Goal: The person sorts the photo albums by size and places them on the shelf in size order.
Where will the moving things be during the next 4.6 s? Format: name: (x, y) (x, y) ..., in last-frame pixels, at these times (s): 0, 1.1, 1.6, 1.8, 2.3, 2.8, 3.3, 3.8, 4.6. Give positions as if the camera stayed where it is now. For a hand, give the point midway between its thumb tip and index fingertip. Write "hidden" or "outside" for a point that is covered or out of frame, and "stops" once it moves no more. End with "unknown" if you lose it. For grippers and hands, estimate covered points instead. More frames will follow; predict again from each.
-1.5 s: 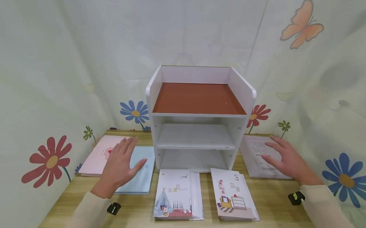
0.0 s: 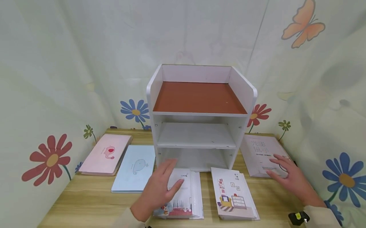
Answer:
left hand: (177, 168) (208, 168) (221, 168) (226, 170) (235, 169) (241, 166) (246, 165) (247, 162) (250, 161)
right hand: (262, 165) (270, 166) (272, 160) (274, 159) (277, 160) (280, 159) stops

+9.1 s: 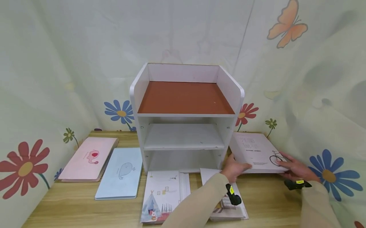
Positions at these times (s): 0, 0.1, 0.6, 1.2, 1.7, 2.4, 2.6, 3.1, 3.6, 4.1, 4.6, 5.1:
large bicycle photo album: (256, 152) (256, 152) (257, 151) (261, 147) (263, 143) (264, 139) (265, 137) (269, 132) (271, 128) (272, 125) (273, 123) (273, 118)
left hand: (240, 158) (240, 158) (242, 156) (245, 153) (246, 149) (246, 144) (246, 142) (249, 139) (252, 135) (253, 132) (254, 129) (254, 123)
right hand: (271, 155) (271, 154) (274, 152) (276, 148) (279, 147) (280, 140) (281, 139) (286, 134) (289, 130) (291, 127) (292, 123) (293, 120)

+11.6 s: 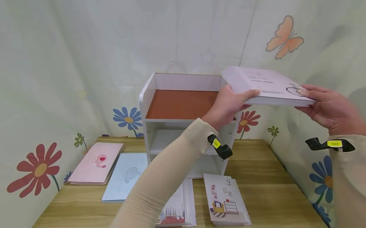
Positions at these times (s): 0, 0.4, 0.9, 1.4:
large bicycle photo album: (264, 84) (256, 84) (248, 85) hidden
left hand: (248, 90) (241, 90) (230, 90) unknown
right hand: (291, 89) (283, 89) (274, 89) unknown

